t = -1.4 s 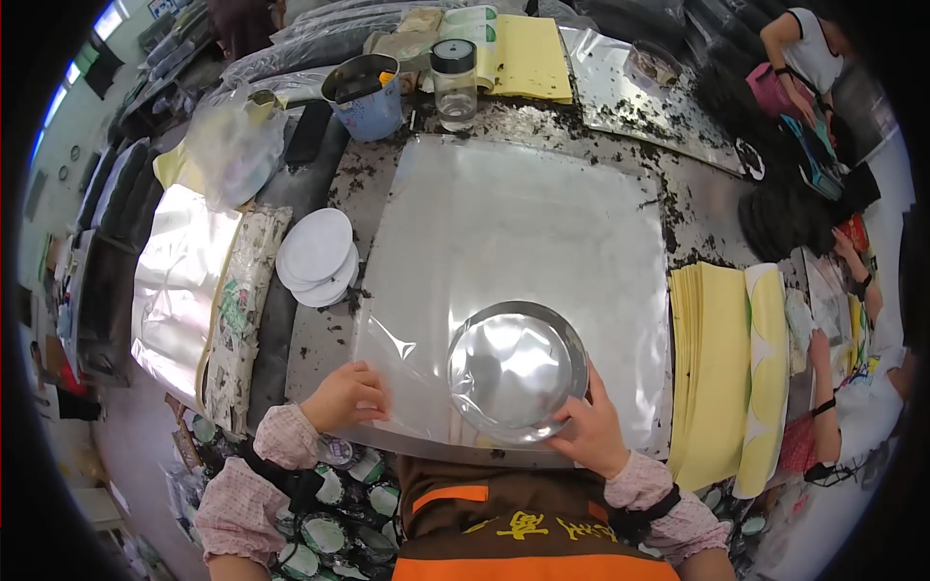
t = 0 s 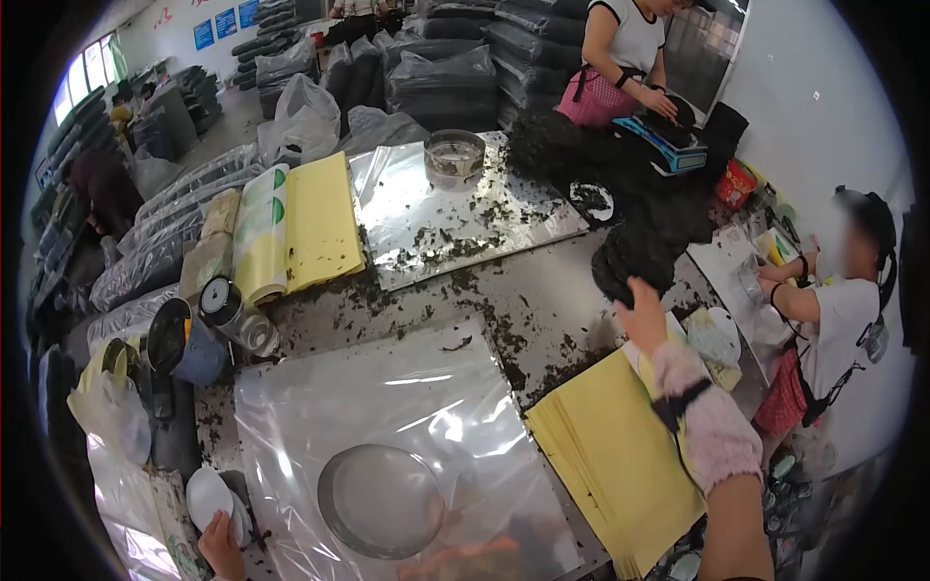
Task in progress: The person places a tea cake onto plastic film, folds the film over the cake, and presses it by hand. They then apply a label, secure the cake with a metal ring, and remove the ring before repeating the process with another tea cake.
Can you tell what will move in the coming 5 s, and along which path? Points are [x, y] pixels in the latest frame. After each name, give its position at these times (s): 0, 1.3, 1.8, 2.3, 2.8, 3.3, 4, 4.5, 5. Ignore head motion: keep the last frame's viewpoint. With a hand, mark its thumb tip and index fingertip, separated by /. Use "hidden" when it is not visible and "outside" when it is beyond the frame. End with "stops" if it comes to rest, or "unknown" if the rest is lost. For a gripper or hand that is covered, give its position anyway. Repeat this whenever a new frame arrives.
dark round tea cake: [632, 264] [356, 514] [378, 505] [376, 510] [368, 512] hidden hidden hidden hidden
dark round tea cake: hidden [534, 333] [534, 333] [534, 333] [461, 332] [375, 513] stops
left hand: [233, 527]/[224, 516] [377, 538]/[316, 475] [381, 538]/[360, 467] [400, 529]/[373, 474] [340, 516]/[315, 476] [337, 515]/[327, 493] [370, 526]/[375, 490] [290, 559]/[282, 541] [397, 548]/[371, 528]
right hand: [615, 311]/[630, 285] [409, 512]/[412, 445] [419, 527]/[377, 461] [432, 501]/[426, 465] [475, 413]/[460, 379] [357, 558]/[335, 498] [371, 542]/[348, 492] [362, 544]/[345, 489] outside

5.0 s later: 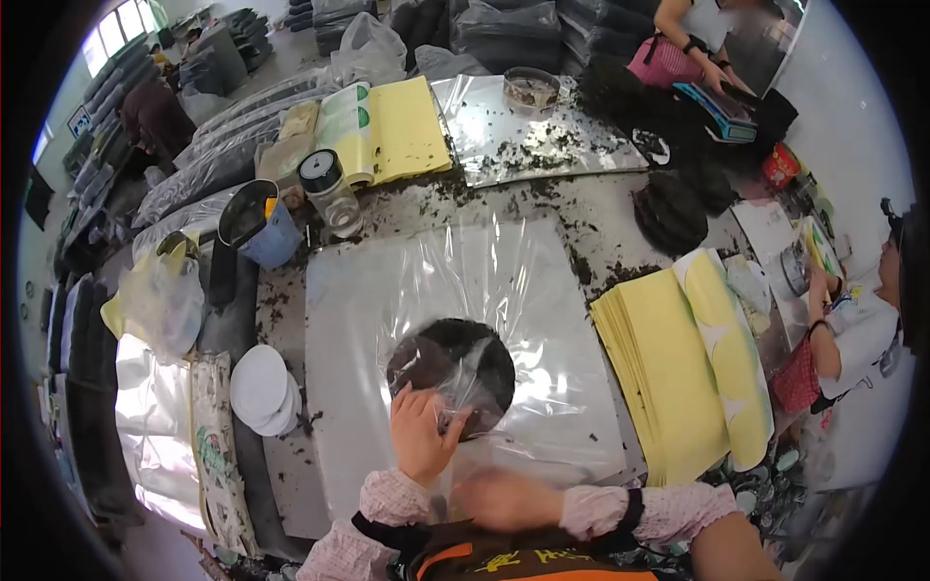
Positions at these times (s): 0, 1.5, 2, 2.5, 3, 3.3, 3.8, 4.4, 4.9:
metal ring mold: [456, 384] [456, 384] [456, 384] [456, 384] [456, 384] [456, 384] [456, 384] [456, 384] [508, 426]
dark round tea cake: [452, 378] [456, 382] [464, 381] [476, 381] [465, 382] [457, 382] [456, 376] stops
round green label: hidden hidden [756, 422] [762, 414] [773, 395] [476, 382] [446, 363] [446, 377] [436, 387]
left hand: [466, 419]/[444, 394] [490, 408]/[468, 353] [487, 406]/[470, 355] [485, 404]/[470, 352] [497, 411]/[472, 353] [489, 413]/[486, 372] [478, 424]/[468, 378] [462, 387]/[451, 346] [478, 423]/[476, 403]
right hand: [479, 519]/[460, 492] [493, 380]/[491, 367] [694, 373]/[698, 379] [734, 442]/[742, 429] [757, 397]/[772, 384] [487, 440]/[490, 366] [433, 420]/[415, 364] [436, 417]/[425, 363] [465, 395]/[470, 339]

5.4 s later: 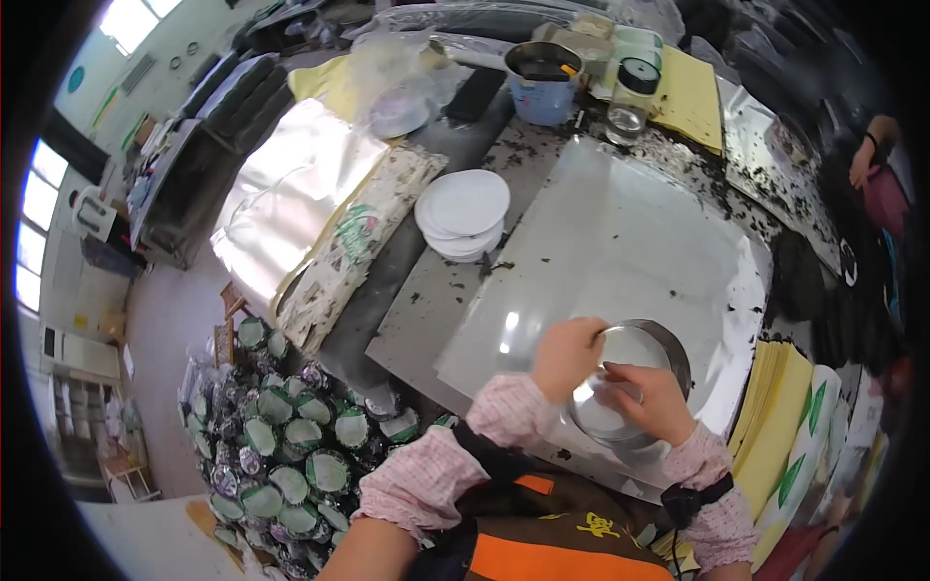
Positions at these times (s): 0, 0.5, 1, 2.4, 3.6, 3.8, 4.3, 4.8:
metal ring mold: [628, 383] [621, 383] [621, 384] [658, 312] stops
clear plastic film: hidden [618, 310] [618, 316] [640, 307] stops
dark round tea cake: hidden [806, 273] [806, 273] [807, 263] [674, 300] [666, 306] [684, 303] [697, 301]
dark round tea cake: hidden hidden hidden hidden [796, 279] [796, 279] [796, 279] [744, 255]
white paper disc: [465, 203] [465, 203] [465, 203] [497, 197] hidden hidden hidden hidden
left hand: [601, 338]/[603, 323] [489, 385]/[491, 376] [484, 394]/[483, 381] [514, 242]/[519, 234] [619, 349]/[662, 265] [616, 343]/[655, 272] [655, 348]/[684, 300] [655, 235]/[657, 218]
right hand: [609, 402]/[608, 375] [611, 447]/[651, 396] [617, 454]/[644, 438] [783, 300]/[798, 276] [650, 348]/[683, 274] [648, 333]/[674, 281] [774, 318]/[788, 292] [748, 334]/[751, 296]

